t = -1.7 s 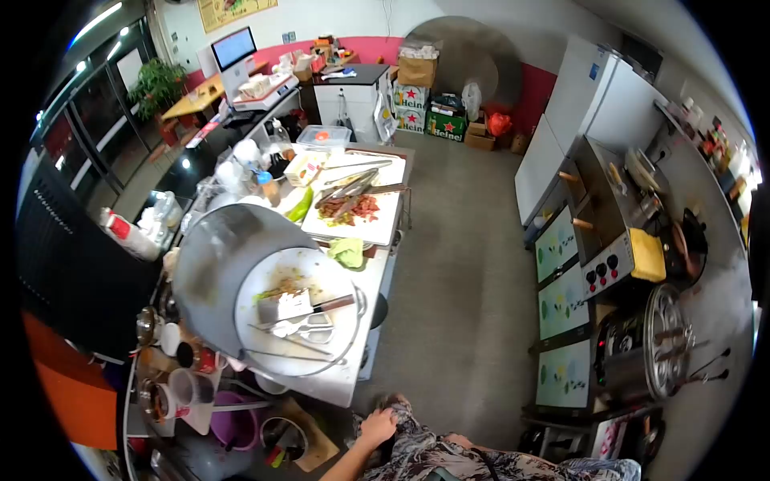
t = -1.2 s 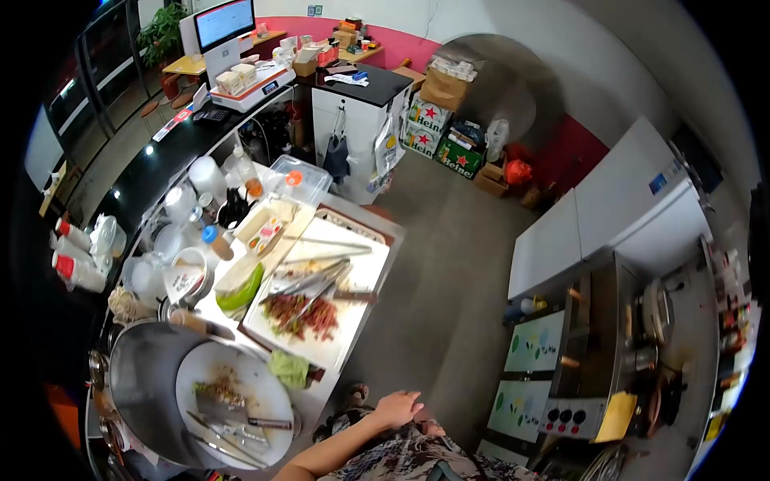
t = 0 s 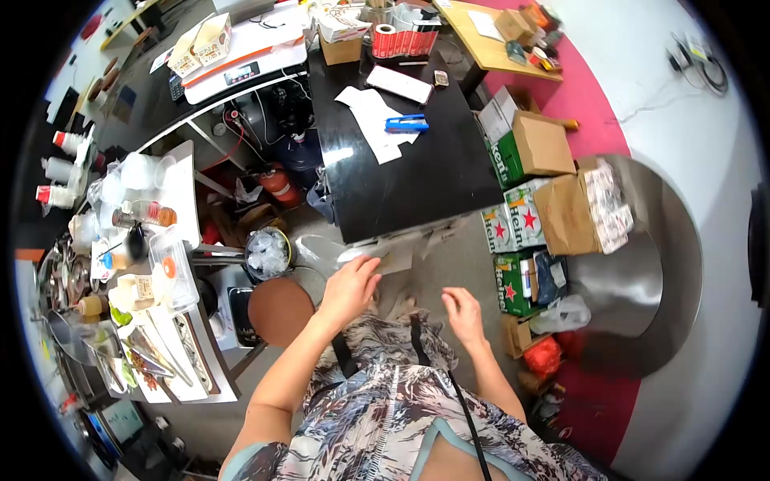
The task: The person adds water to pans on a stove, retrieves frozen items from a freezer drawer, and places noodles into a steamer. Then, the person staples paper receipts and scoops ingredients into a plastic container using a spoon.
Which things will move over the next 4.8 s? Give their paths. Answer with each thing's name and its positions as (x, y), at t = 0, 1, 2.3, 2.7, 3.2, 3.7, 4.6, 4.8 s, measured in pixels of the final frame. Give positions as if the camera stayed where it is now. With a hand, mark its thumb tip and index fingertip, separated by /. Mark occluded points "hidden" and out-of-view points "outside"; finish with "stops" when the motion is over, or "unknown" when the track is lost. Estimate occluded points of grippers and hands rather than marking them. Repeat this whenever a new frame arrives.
blue stapler: (407, 124) (447, 51) (406, 132) stops
left hand: (377, 279)/(376, 264) (446, 72)/(441, 63) (472, 276)/(458, 271) (390, 473)/(377, 471) outside outside outside outside
right hand: (445, 297)/(446, 292) (456, 53)/(453, 47) (472, 194)/(467, 188) (373, 429)/(367, 429) outside outside unknown

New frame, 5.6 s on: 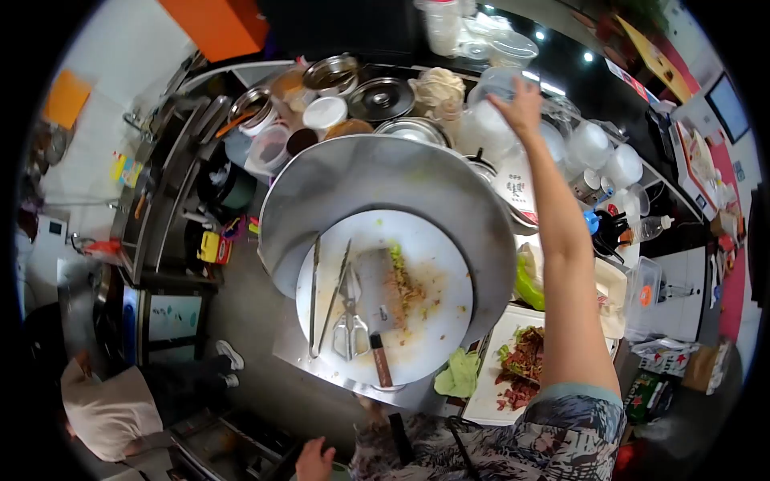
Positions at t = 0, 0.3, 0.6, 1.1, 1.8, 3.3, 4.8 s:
clear round plastic container: (499, 94) (272, 121) (198, 332) (147, 273) (218, 131) (246, 102) (256, 93)
round steel pot lid: (413, 132) (413, 132) (413, 132) (413, 132) (355, 98) (348, 99) (348, 99)
left hand: (331, 451)/(320, 439) (155, 395)/(153, 385) (90, 338)/(94, 325) (77, 242)/(92, 233) (180, 71)/(195, 74) (223, 36)/(238, 42) (223, 33)/(238, 37)
right hand: (486, 97)/(515, 75) (86, 313)/(110, 279) (88, 330)/(99, 323) (94, 234)/(98, 244) (271, 53)/(282, 52) (318, 45)/(321, 47) (306, 46)/(313, 49)

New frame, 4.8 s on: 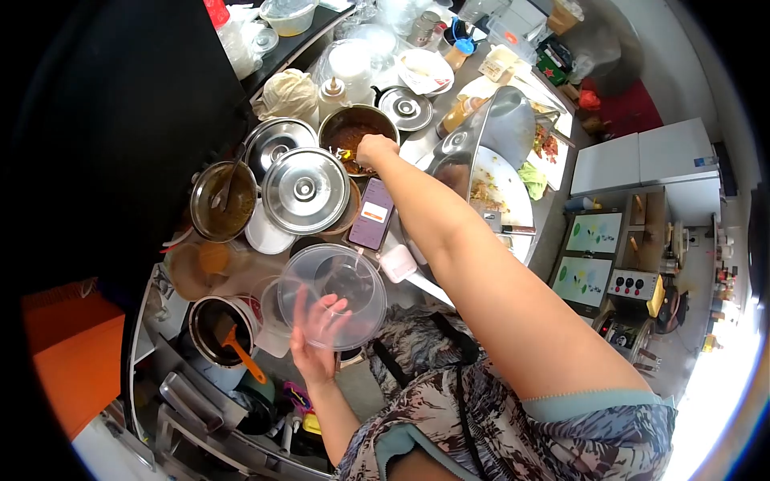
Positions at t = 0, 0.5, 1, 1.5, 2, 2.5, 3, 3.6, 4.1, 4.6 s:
clear round plastic container: (331, 296) (361, 283) (354, 247) (362, 150) (326, 127) (278, 149) (256, 160) (221, 183) (221, 244) (303, 276)
round steel pot lid: (306, 190) (306, 190) (306, 190) (306, 190) (306, 190) (306, 190) (306, 190) (306, 190) (304, 188) (362, 138)
black serving spoon: (348, 155) (369, 142) (392, 131) (409, 123) (387, 103) (297, 147) (269, 155) (338, 158) (357, 142) hidden
left hand: (293, 328)/(304, 288) (324, 321)/(331, 276) (318, 291)/(328, 247) (326, 169)/(310, 158) (301, 127)/(278, 139) (236, 163)/(247, 165) (212, 180)/(231, 178) (178, 216)/(203, 203) (186, 285)/(203, 257) (266, 309)/(274, 277)
right hand: (367, 160)/(369, 155) (384, 144)/(388, 144) (410, 138)/(407, 139) (430, 143)/(424, 142) (423, 146)/(414, 139) (345, 177)/(340, 167) (318, 183)/(313, 170) (353, 174)/(355, 168) (285, 195)/(288, 174) (369, 127)/(381, 115)

